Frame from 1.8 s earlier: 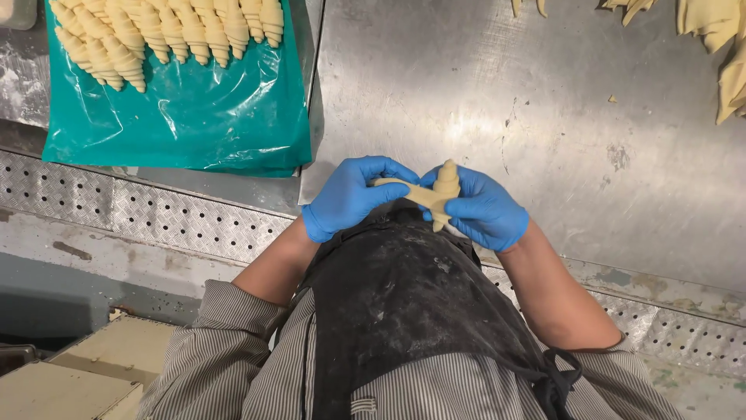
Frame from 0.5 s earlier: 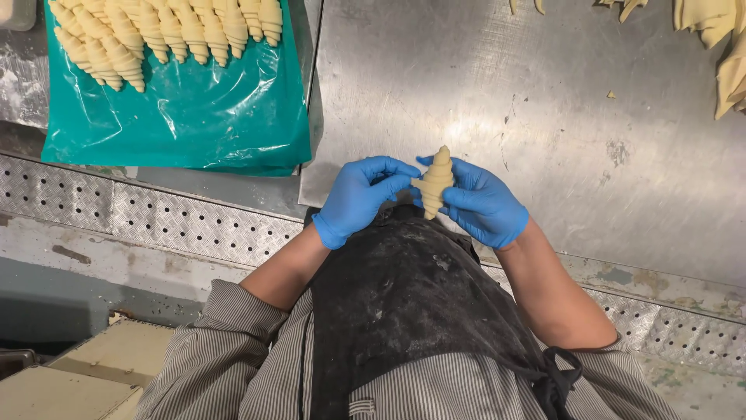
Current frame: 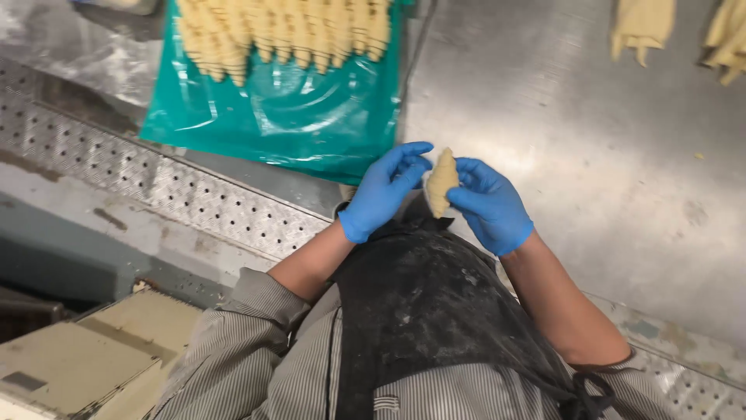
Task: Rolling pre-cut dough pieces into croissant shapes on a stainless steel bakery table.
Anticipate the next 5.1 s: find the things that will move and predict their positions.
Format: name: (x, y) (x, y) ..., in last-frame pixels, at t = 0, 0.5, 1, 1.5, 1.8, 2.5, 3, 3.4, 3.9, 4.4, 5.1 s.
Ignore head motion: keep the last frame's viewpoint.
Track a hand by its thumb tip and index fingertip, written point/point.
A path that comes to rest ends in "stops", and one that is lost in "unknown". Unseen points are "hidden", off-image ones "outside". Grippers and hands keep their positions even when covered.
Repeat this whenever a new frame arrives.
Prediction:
rolled dough croissant: (442, 183) (298, 70) (270, 70) (243, 69) stops
croissant dough piece: hidden hidden hidden hidden hidden hidden (576, 38) (534, 135) (528, 162) (496, 162) (544, 132)
croissant dough piece: hidden hidden hidden hidden hidden hidden (650, 1) (586, 118) (567, 176) (556, 183) (656, 199)
left hand: (426, 177)/(428, 147) (316, 66)/(287, 36) (336, 76)/(317, 29) (380, 87)/(355, 47) (392, 105)/(369, 67) (458, 57)/(443, 21) (532, 46)/(550, 51) (522, 135)/(535, 135) (521, 169)/(527, 169) (480, 159)/(487, 158) (530, 126)/(538, 123)
right hand: (454, 193)/(444, 168) (432, 155)/(430, 142) (507, 176)/(498, 169) (665, 7)/outside outside outside (578, 63)/(586, 48) (531, 157)/(548, 140) (539, 185)/(532, 179) (589, 198)/(579, 190) (566, 189)/(519, 187)

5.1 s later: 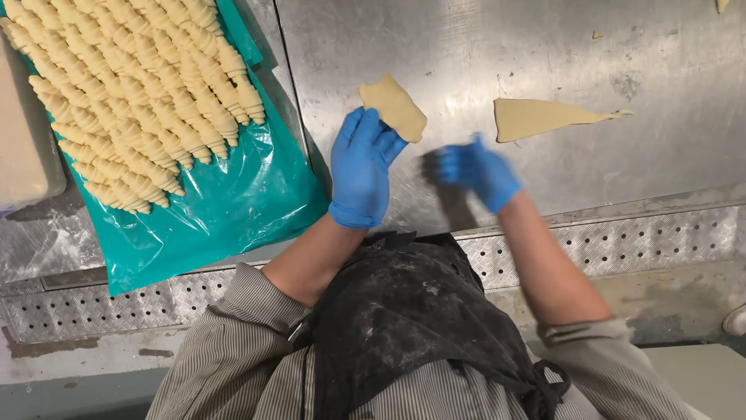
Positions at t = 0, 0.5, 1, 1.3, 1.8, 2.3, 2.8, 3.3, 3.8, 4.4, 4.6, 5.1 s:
croissant dough piece: (394, 108) (419, 138) (420, 141) (417, 116) (403, 128) (405, 140) (402, 136) (406, 129) (398, 129) (383, 152) (381, 169) (384, 198)
left hand: (369, 115)/(382, 105) (372, 184)/(382, 175) (429, 204)/(432, 172) (432, 223)/(440, 180) (395, 199)/(392, 176) (400, 200)/(400, 194) (406, 207)/(405, 173) (403, 196)/(401, 161) (369, 192)/(357, 161) (360, 162)/(346, 137) (361, 180)/(367, 187) (343, 213)/(349, 207)
right hand: (478, 132)/(441, 151) (435, 110)/(416, 108) (414, 126)/(406, 121) (412, 33)/(409, 39) (423, 151)/(421, 138) (420, 197)/(415, 186) (411, 213)/(409, 180) (408, 198)/(409, 164) (397, 190)/(387, 159) (383, 142)/(371, 142) (384, 161)/(366, 148) (397, 198)/(376, 180)

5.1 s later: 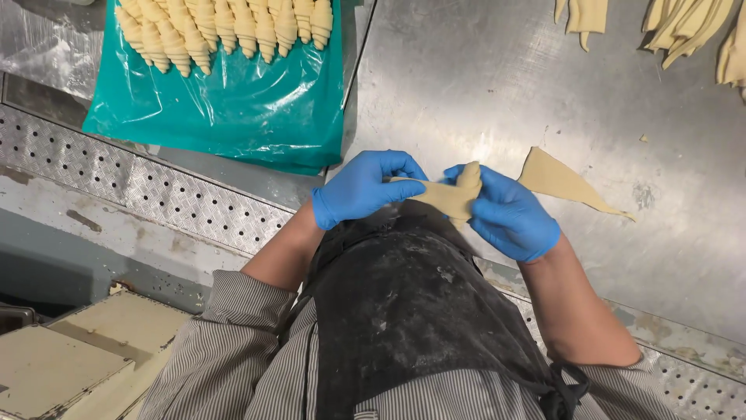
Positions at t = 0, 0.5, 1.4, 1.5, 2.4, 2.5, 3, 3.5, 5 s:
croissant dough piece: (459, 195) (477, 217) (477, 224) (475, 221) (472, 211) (469, 210) (453, 200) (397, 158) hidden
left hand: (418, 191)/(421, 187) (429, 207)/(433, 204) (433, 214)/(440, 204) (433, 213)/(439, 204) (438, 209)/(449, 202) (435, 203)/(446, 195) (426, 196)/(437, 189) (369, 156)/(360, 109) (336, 102)/(316, 60)
right hand: (478, 201)/(454, 174) (486, 228)/(464, 194) (486, 234)/(460, 206) (487, 228)/(466, 200) (479, 222)/(462, 191) (478, 222)/(460, 186) (467, 201)/(444, 174) (399, 165)/(400, 135) (599, 201)/(592, 203)

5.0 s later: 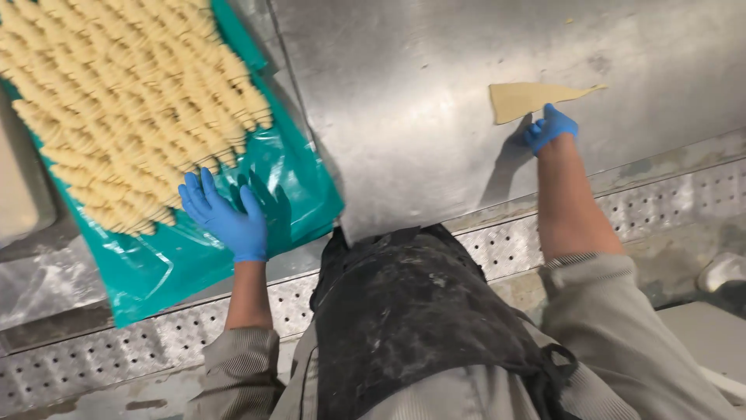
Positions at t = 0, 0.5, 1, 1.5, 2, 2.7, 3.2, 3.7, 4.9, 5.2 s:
croissant dough piece: (527, 99) (508, 93) (489, 148) (474, 171) (457, 183) (423, 145) (417, 159) (406, 133) (417, 131) (413, 127)
left hand: (244, 187)/(203, 169) (360, 172)/(329, 144) (483, 158)/(483, 146) (474, 178)/(477, 170) (390, 176)/(385, 164) (426, 193)/(413, 162) (430, 202)/(423, 173) (438, 223)/(444, 183) (425, 200)/(425, 173) (432, 203)/(426, 166)
right hand: (549, 102)/(545, 108) (546, 74)/(539, 78) (518, 108)/(517, 101) (481, 122)/(447, 145) (454, 165)/(437, 163) (416, 127)/(406, 124) (414, 154)/(404, 152) (384, 71)/(379, 75) (447, 194)/(432, 176) (437, 203)/(428, 166)

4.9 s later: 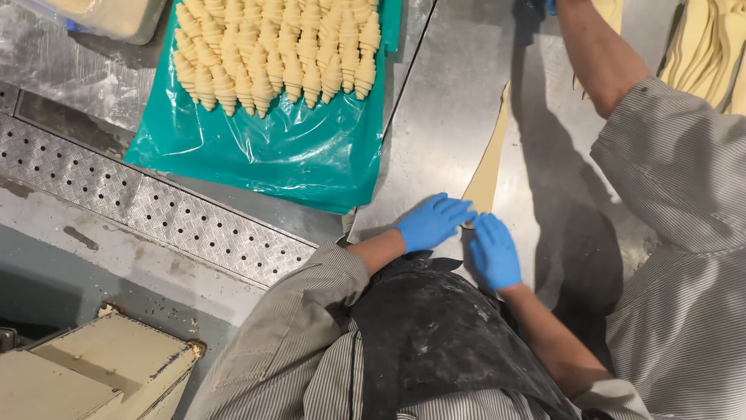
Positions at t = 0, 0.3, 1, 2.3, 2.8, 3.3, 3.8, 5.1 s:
croissant dough piece: (486, 175) (485, 171) (490, 176) (506, 248) (521, 248) (541, 255) (533, 267) (565, 268)
left hand: (451, 234)/(467, 212) (455, 240)/(473, 207) (456, 211)/(466, 177) (478, 238)/(473, 234) (498, 242)/(498, 236) (494, 241)/(495, 236) (493, 242)/(496, 238) (521, 232)/(528, 227)
right hand: (473, 241)/(473, 218) (457, 243)/(473, 209) (459, 241)/(470, 207) (530, 251)/(505, 222) (537, 257)/(510, 225) (561, 267)/(532, 228) (554, 278)/(526, 240) (579, 282)/(553, 241)

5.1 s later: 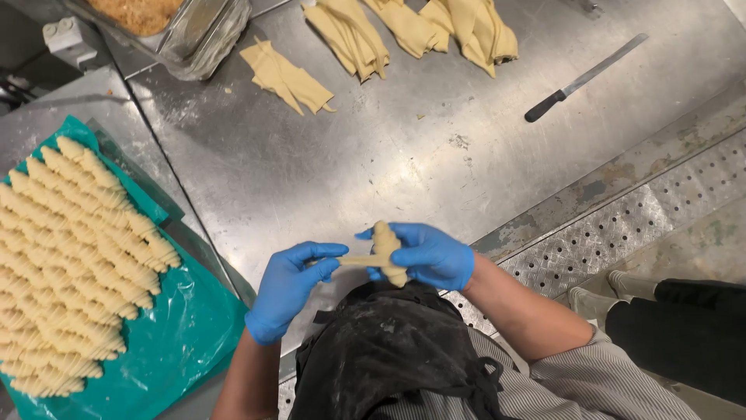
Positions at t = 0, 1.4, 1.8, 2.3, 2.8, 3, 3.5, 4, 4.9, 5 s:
croissant dough piece: (388, 254) (369, 261) (317, 294) (135, 326) hidden hidden hidden hidden hidden hidden
flat dough triangles: (289, 79) (289, 79) (289, 79) (289, 79) (289, 79) (289, 79) (289, 79) (257, 72) (239, 295) (233, 311)
left hand: (335, 265)/(342, 253) (337, 266)/(349, 252) (301, 294)/(301, 270) (149, 319)/(121, 316) (155, 285)/(94, 292) (190, 214)/(151, 195) (244, 69)/(241, 49) (238, 65)/(233, 63) (224, 283)/(232, 272) (212, 308)/(221, 295)
right hand: (393, 261)/(367, 244) (379, 256)/(359, 243) (322, 293)/(308, 287) (261, 294)/(255, 280) (323, 267)/(320, 257) (341, 257)/(338, 249) (390, 258)/(389, 252) (397, 265)/(395, 262) (298, 274)/(302, 270) (297, 278)/(300, 279)

